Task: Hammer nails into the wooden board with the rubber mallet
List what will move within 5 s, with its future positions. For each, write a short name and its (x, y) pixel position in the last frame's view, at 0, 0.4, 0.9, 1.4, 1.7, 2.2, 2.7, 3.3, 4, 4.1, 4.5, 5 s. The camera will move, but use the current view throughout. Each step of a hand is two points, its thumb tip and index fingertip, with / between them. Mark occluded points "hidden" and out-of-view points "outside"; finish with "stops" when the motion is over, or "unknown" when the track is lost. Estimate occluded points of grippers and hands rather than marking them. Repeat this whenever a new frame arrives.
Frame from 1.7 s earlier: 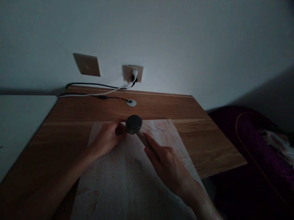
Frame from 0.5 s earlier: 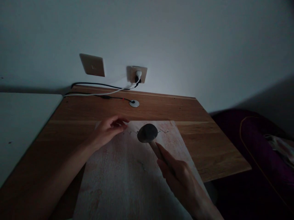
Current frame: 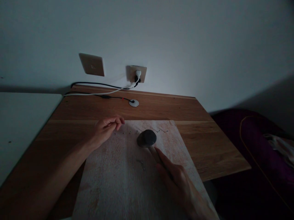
left hand: (118, 125)/(116, 131) (120, 122)/(119, 127) (121, 121)/(120, 118) (117, 112)/(110, 129) (119, 120)/(116, 118) (101, 101)/(96, 123) (112, 112)/(106, 125) (137, 162)/(136, 168) (118, 128)/(122, 128) (118, 129)/(122, 128) (121, 132)/(124, 132) (120, 132)/(123, 134)

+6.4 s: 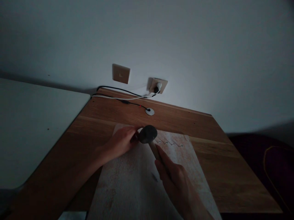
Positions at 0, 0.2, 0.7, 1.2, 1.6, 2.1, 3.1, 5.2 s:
left hand: (135, 139)/(143, 132) (135, 138)/(145, 128) (135, 140)/(143, 132) (137, 139)/(144, 131) (136, 140)/(143, 133) (137, 140)/(141, 137) (134, 139)/(143, 132) (153, 172)/(153, 176)
right hand: (158, 159)/(153, 146) (158, 159)/(154, 146) (161, 157)/(160, 143) (159, 158)/(156, 145) (157, 159)/(154, 146) (159, 157)/(159, 145) (157, 160)/(154, 146) unknown

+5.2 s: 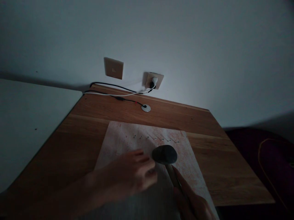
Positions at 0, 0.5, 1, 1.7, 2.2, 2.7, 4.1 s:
rubber mallet: hidden hidden (171, 170) (170, 170) (147, 146) (141, 143) (141, 142)
left hand: (148, 170)/(147, 175) (124, 134)/(129, 136) (123, 135)/(127, 134) (126, 135)/(125, 139) (126, 136)/(130, 128) (124, 136)/(129, 124) (123, 137)/(129, 128)

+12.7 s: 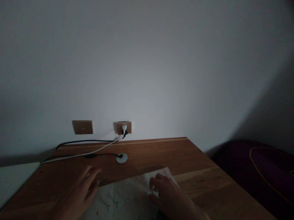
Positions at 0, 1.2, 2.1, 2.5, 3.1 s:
left hand: (96, 180)/(101, 174) (104, 183)/(106, 190) outside (108, 206)/(113, 213) (117, 218)/(119, 211)
right hand: (153, 196)/(150, 191) (143, 199)/(139, 199) (141, 206)/(137, 210) (131, 208)/(132, 201) (129, 205)/(128, 202)

